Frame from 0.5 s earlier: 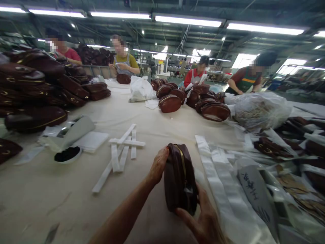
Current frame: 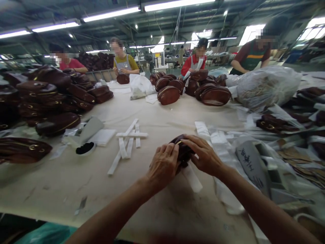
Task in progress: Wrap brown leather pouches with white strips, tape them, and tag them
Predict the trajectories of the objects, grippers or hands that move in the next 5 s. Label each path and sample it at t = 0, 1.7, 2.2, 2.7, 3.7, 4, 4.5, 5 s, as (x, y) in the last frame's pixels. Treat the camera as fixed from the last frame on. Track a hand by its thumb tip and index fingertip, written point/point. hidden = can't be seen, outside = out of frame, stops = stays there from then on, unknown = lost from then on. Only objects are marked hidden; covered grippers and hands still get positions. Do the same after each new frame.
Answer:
brown leather pouch: (179, 153) (171, 159) (172, 170) (167, 164) (158, 153) (172, 161) (181, 163) (178, 164)
wide white wrapping strip: hidden hidden hidden hidden (187, 149) (181, 134) stops
left hand: (180, 160)/(180, 147) (168, 149)/(166, 146) unknown
right hand: (192, 153)/(182, 143) (174, 154)/(178, 152) (174, 164)/(179, 159) outside/(322, 236) (188, 182)/(189, 172) (178, 194)/(176, 184) (175, 198)/(173, 184) (191, 189)/(188, 181)

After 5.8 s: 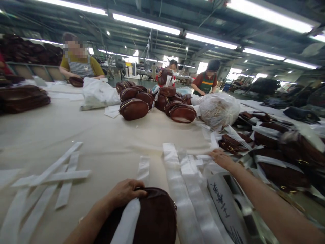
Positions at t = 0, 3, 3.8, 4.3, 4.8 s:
brown leather pouch: (142, 218) (145, 219) (140, 228) (142, 230) (143, 235)
narrow white strip: (51, 178) (69, 174) (111, 180) (106, 190) (105, 193)
left hand: (145, 194)/(144, 197) (146, 195)/(143, 188) (146, 186)/(139, 185) (145, 188)/(138, 191) (145, 192)/(139, 196)
right hand: (216, 158)/(208, 157) (99, 171)/(104, 173) (144, 183)/(144, 185) (143, 188)/(142, 194) (145, 175)/(149, 182)

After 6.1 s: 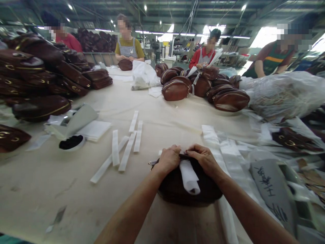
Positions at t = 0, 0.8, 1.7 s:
wide white wrapping strip: (183, 152) (185, 169) (188, 162)
left hand: (177, 156)/(181, 154) (176, 158)/(181, 157) (191, 179)/(193, 174)
right hand: (187, 152)/(188, 154) (192, 169)/(184, 169) (195, 175)/(184, 175)

